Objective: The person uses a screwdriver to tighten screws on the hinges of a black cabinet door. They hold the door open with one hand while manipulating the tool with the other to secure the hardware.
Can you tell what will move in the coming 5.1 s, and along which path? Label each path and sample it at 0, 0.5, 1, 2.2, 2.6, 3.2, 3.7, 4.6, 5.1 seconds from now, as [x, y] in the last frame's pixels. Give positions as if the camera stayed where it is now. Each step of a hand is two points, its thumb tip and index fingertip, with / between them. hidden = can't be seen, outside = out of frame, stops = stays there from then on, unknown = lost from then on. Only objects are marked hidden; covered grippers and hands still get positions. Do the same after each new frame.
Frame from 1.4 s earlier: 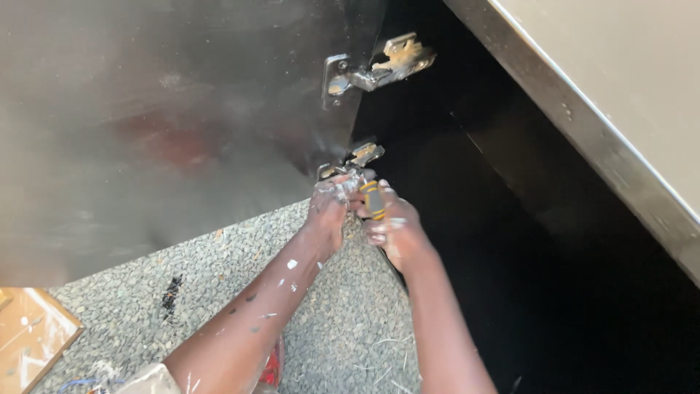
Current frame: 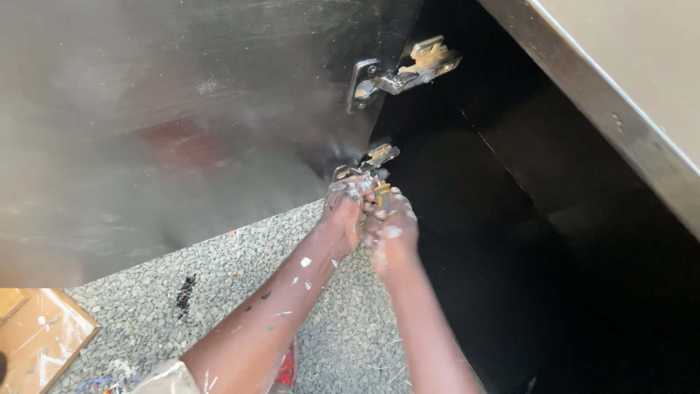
yellow and gray screwdriver: [382, 196] [386, 190] [387, 197] [383, 190] [391, 197] [385, 197] [391, 197] [393, 199] [375, 211]
left hand: [371, 183]/[375, 178] [367, 183]/[365, 172] [377, 183]/[377, 178] [368, 186]/[369, 178] [368, 193]/[367, 184] [376, 191]/[368, 180] [372, 192]/[369, 185] [366, 195]/[368, 184] [375, 207]/[376, 207]
right hand: [396, 196]/[384, 202] [382, 206]/[399, 190] [397, 191]/[381, 208] [376, 197]/[398, 186] [391, 184]/[387, 191] [379, 194]/[388, 191] [398, 183]/[385, 199] [397, 184]/[386, 195] [382, 211]/[379, 212]

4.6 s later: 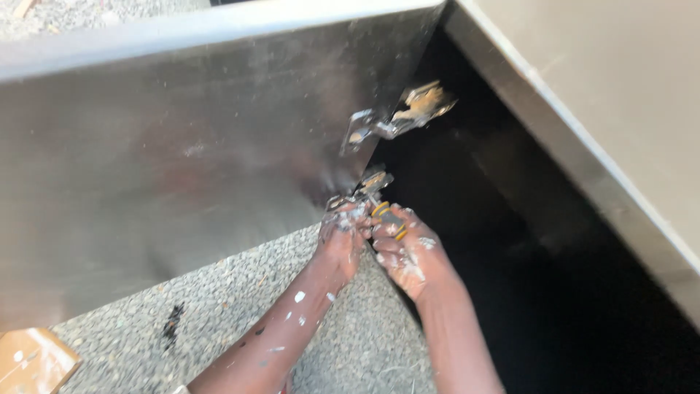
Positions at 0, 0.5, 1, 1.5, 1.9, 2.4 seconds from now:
yellow and gray screwdriver: [388, 220] [371, 234] [411, 378] hidden hidden hidden
black cabinet door: [202, 162] [202, 162] [251, 197] [521, 318] [581, 352] [615, 345]
left hand: [361, 213]/[363, 202] [371, 228]/[371, 229] [92, 228]/[38, 153] outside outside unknown
right hand: [392, 205]/[382, 216] [378, 234]/[374, 235] [362, 340]/[357, 326] unknown

